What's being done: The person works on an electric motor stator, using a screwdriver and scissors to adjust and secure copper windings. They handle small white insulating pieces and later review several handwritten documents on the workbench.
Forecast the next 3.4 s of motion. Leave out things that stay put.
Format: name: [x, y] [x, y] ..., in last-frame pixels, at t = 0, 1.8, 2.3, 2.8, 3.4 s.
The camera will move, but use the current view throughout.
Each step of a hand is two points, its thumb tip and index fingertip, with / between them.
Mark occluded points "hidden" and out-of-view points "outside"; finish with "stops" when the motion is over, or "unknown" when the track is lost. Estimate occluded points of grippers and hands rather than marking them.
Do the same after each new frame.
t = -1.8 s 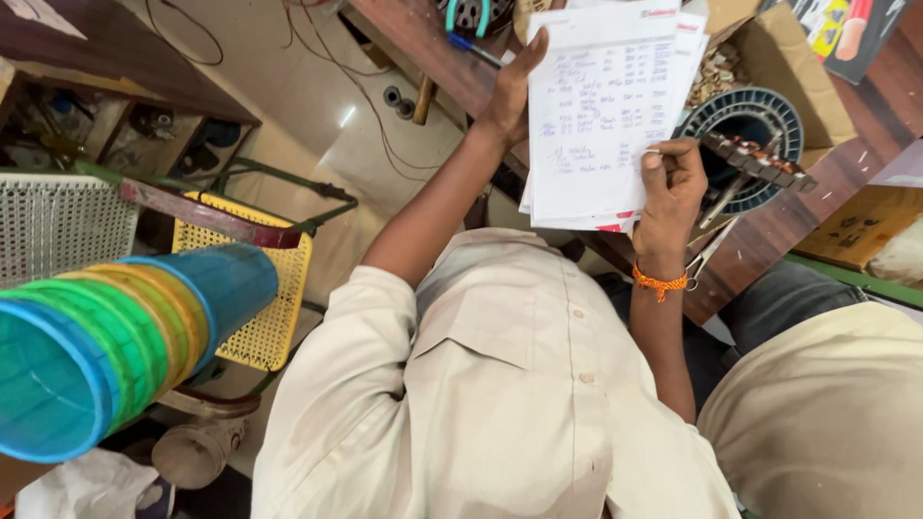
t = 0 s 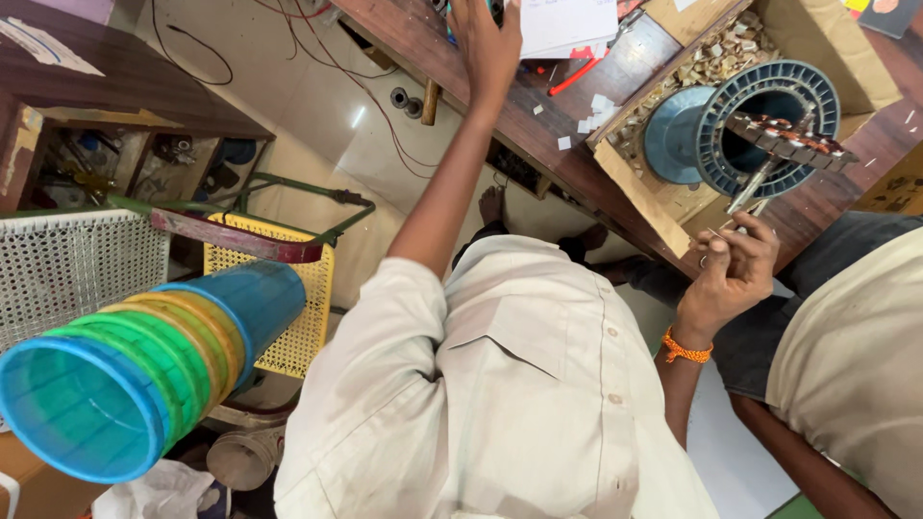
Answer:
stack of handwritten papers: [568, 20] hidden hidden outside outside
metal scissors: [738, 235] [738, 235] [805, 245] [605, 23] [565, 3]
right hand: [720, 233]/[725, 236] [776, 247]/[779, 251] [803, 230]/[805, 229] [611, 53]/[620, 40] [648, 42]/[660, 43]

